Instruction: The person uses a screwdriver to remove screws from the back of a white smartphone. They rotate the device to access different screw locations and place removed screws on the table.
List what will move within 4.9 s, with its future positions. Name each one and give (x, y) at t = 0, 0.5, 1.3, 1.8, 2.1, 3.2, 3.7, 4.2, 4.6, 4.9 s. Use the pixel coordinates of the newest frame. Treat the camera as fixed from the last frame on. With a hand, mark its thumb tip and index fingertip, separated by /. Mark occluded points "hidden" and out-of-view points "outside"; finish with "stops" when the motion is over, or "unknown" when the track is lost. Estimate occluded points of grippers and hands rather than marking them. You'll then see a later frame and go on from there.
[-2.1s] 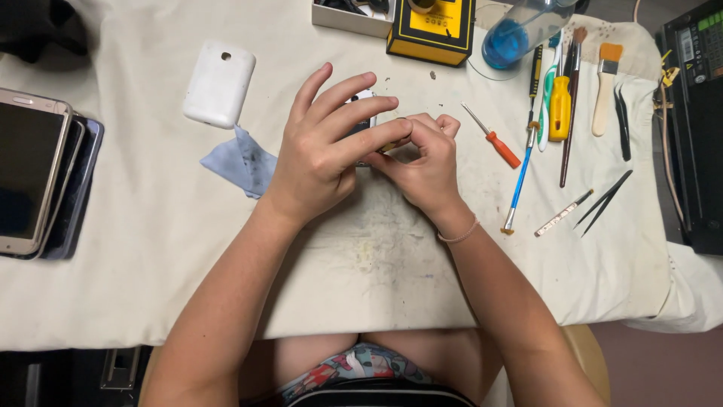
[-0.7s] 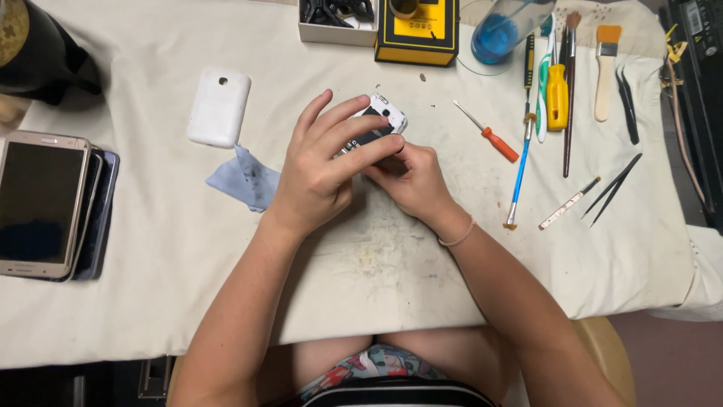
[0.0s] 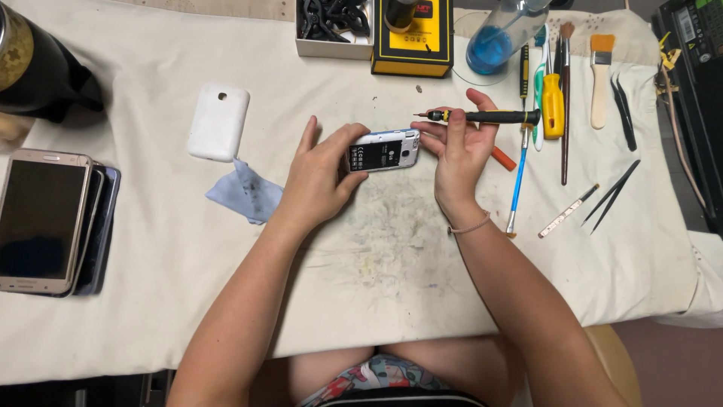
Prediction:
white smartphone with exposed battery: (381, 151) (381, 149) (356, 151) (348, 151) stops
black and yellow precision screwdriver: (477, 116) (479, 123) (451, 116) (425, 117) (420, 116) (421, 133) (420, 136) (422, 136) (426, 142) (425, 135)
left hand: (366, 177)/(369, 131) (363, 173)/(360, 109) (351, 175)/(352, 133) (359, 170)/(370, 146) (363, 167)/(372, 144) (361, 152)/(356, 123) (356, 148)/(358, 139) (357, 149)/(359, 143) (361, 157)/(362, 156) (344, 186)/(340, 127)
right hand: (462, 108)/(473, 94) (458, 113)/(472, 100) (428, 110)/(437, 112) (401, 110)/(404, 98) (397, 110)/(400, 96) (404, 124)/(398, 128) (401, 130)/(398, 131) (399, 132)/(399, 132) (383, 139)/(397, 145) (394, 133)/(396, 141)

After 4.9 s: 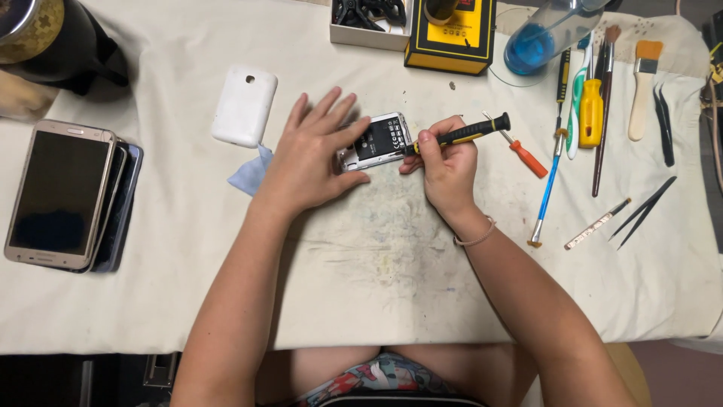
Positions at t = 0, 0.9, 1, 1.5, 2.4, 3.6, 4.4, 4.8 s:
black and yellow precision screwdriver: (458, 135) (416, 134) (415, 144) (397, 140) (394, 146) (395, 140) (395, 135) (392, 144)
left hand: (368, 181)/(370, 119) (373, 160)/(373, 98) (389, 154)/(416, 136) (351, 155)/(409, 120) (347, 161)/(407, 128) (347, 141)/(404, 123) (339, 149)/(402, 110) (360, 147)/(402, 125)
right hand: (424, 130)/(426, 138) (382, 147)/(382, 151) (400, 152)/(412, 171) (395, 148)/(394, 146) (388, 155)/(382, 138) (378, 156)/(397, 149) (385, 153)/(381, 128) (373, 154)/(386, 142)

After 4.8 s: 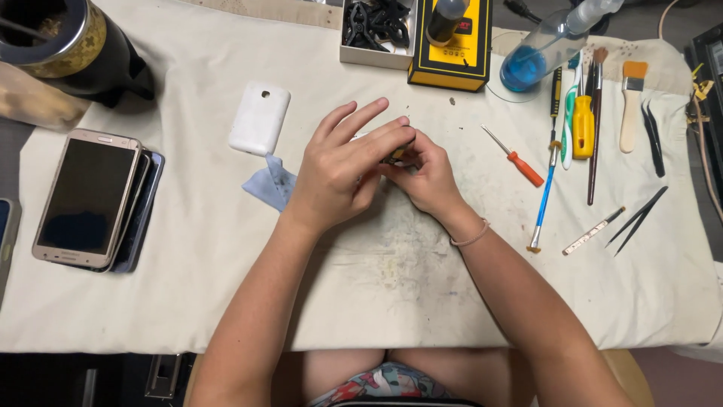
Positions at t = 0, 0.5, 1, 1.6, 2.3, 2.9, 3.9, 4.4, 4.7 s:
black and yellow precision screwdriver: (398, 153) (408, 149) (404, 150) (416, 137) (470, 120) (457, 122) (448, 156) stops
left hand: (369, 154)/(408, 133) (368, 155)/(421, 129) (359, 153)/(419, 129) (388, 149)/(409, 109) (400, 185)/(388, 130) (396, 185)/(387, 134) (390, 153)/(385, 123) (387, 146)/(388, 132) (385, 145)/(387, 139)
right hand: (380, 163)/(392, 152) (389, 159)/(386, 129) (388, 161)/(396, 136) (383, 154)/(391, 147) (448, 107)/(449, 101) (436, 116)/(437, 105) (417, 149)/(419, 132) (417, 145)/(414, 139) (414, 145)/(412, 140)

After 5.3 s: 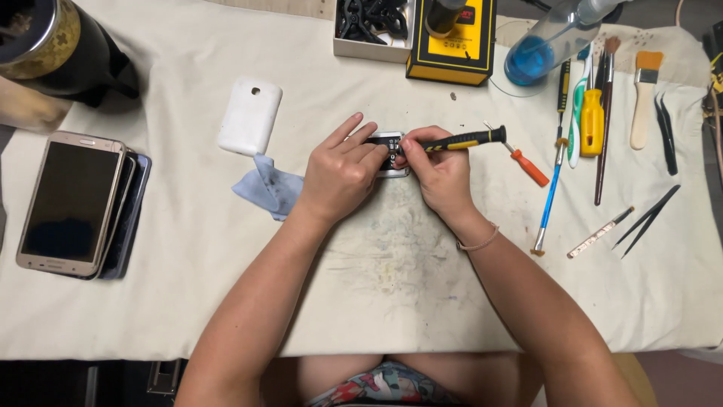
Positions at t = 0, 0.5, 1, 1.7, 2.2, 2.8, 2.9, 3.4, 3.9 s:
white smartphone with exposed battery: (375, 156) (374, 156) (376, 156) (376, 173) stops
black and yellow precision screwdriver: (454, 142) (464, 136) (440, 135) (423, 145) (421, 156) (435, 162) (437, 163) (426, 153) (436, 159)
left hand: (388, 148)/(386, 148) (400, 178)/(403, 147) (399, 179)/(401, 147) (416, 152)/(443, 121) (393, 160)/(448, 131) (415, 174)/(478, 163) (423, 173)/(484, 166) (404, 147)/(454, 132) (407, 151)/(463, 138)
right hand: (406, 141)/(404, 142) (428, 139)/(424, 154) (407, 147)/(405, 153) (410, 160)/(404, 145) (402, 161)/(406, 153) (411, 165)/(420, 157) (414, 163)/(424, 156) (423, 156)/(415, 142) (414, 159)/(427, 136)

